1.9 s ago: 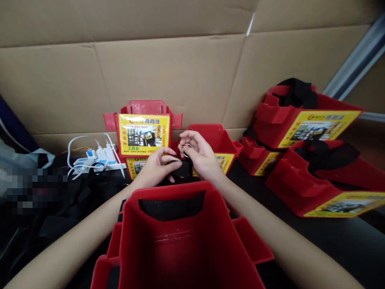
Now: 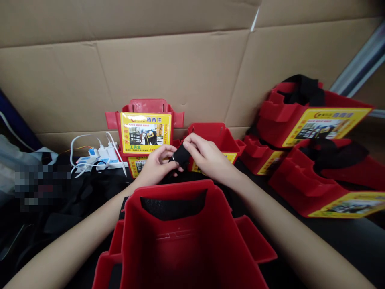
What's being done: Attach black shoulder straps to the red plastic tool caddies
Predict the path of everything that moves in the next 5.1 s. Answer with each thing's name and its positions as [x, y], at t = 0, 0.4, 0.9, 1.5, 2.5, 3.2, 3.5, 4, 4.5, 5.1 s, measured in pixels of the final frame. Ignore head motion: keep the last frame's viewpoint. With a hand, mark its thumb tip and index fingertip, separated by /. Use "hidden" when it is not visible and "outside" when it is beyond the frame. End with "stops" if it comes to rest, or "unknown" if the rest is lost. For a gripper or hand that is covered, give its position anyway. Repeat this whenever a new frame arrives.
black shoulder strap with metal rings: [180, 157] [186, 155] [188, 157] [187, 166] [191, 163] [182, 154] [190, 158] [186, 156] [178, 144] [178, 156]
left hand: [180, 164]/[177, 152] [181, 168]/[178, 155] [179, 172]/[180, 162] [179, 163]/[172, 156] [177, 165]/[176, 164] [179, 170]/[174, 159] [179, 171]/[174, 162] [179, 169]/[175, 158] [179, 163]/[176, 146] [181, 170]/[173, 155]
right hand: [184, 142]/[188, 149] [212, 117]/[210, 127] [237, 110]/[235, 116] [189, 151]/[187, 151] [185, 165]/[183, 162] [189, 167]/[180, 160] [185, 166]/[179, 165] [182, 168]/[181, 161] [184, 154]/[181, 155] [192, 159]/[191, 157]

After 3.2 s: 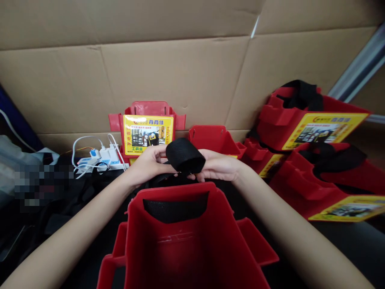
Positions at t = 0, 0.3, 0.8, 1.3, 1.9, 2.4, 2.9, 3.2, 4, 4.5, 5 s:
black shoulder strap with metal rings: [184, 157] [192, 160] [188, 159] [180, 146] [180, 158] [185, 151] [189, 164] [181, 165] [177, 165] [179, 167] [183, 168]
left hand: [181, 172]/[177, 161] [181, 174]/[176, 164] [181, 172]/[177, 160] [181, 165]/[178, 149] [183, 172]/[176, 158] [179, 165]/[173, 155] [181, 179]/[180, 170] [178, 170]/[178, 163] [173, 158]/[174, 158] [173, 160]/[176, 162] [183, 167]/[177, 164]
right hand: [191, 169]/[182, 162] [187, 169]/[181, 167] [184, 170]/[183, 164] [186, 156]/[183, 158] [194, 161]/[193, 159] [209, 129]/[213, 127] [235, 109]/[232, 127] [183, 162]/[180, 155] [179, 164]/[182, 163] [177, 163]/[177, 160] [181, 163]/[185, 162]

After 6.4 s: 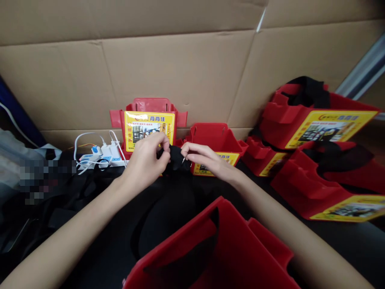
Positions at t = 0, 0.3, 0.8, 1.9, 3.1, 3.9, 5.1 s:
black shoulder strap with metal rings: [177, 161] [180, 158] [187, 154] [173, 155] [183, 159] [178, 158] [181, 151]
left hand: [164, 151]/[165, 152] [167, 147]/[166, 149] [167, 181]/[172, 163] [160, 154]/[159, 155] [178, 161]/[175, 157] [180, 162]/[181, 160] [171, 157]/[169, 159]
right hand: [184, 157]/[188, 159] [181, 168]/[182, 158] [193, 162]/[193, 157] [186, 160]/[187, 148] [183, 166]/[186, 158] [182, 154]/[184, 153] [200, 142]/[204, 144]

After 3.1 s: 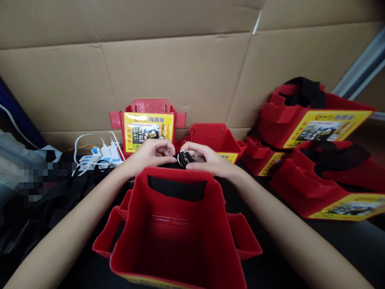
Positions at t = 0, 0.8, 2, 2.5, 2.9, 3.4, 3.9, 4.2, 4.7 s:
black shoulder strap with metal rings: [182, 160] [178, 158] [182, 152] [181, 152] [181, 153] [183, 148] [185, 133] [190, 117] [205, 149]
left hand: [177, 161]/[174, 158] [179, 163]/[180, 160] [170, 158]/[168, 159] [182, 155]/[185, 155] [181, 158]/[186, 159] [185, 152]/[184, 157] [185, 145]/[183, 148] [207, 119]/[201, 120] [228, 206]/[221, 195]
right hand: [182, 166]/[185, 158] [181, 155]/[183, 154] [199, 142]/[203, 144] [189, 147]/[183, 144] [190, 149]/[187, 146] [188, 149]/[185, 143] [199, 128]/[198, 126] [205, 99]/[190, 92] [198, 163]/[200, 149]

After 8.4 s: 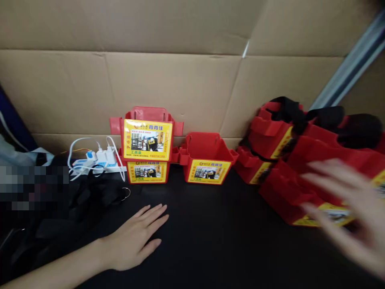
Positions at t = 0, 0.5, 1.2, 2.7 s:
left hand: [158, 240]/[171, 217] [155, 222]/[163, 200] stops
right hand: [309, 199]/[306, 170] [178, 218]/[168, 204] stops

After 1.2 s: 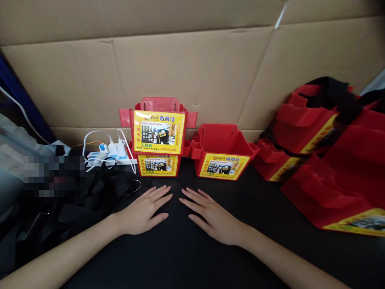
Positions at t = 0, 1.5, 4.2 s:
left hand: [168, 215]/[175, 195] [166, 214]/[173, 196] [125, 188]/[127, 177]
right hand: [190, 216]/[179, 199] [190, 215]/[179, 201] [232, 159]/[226, 157]

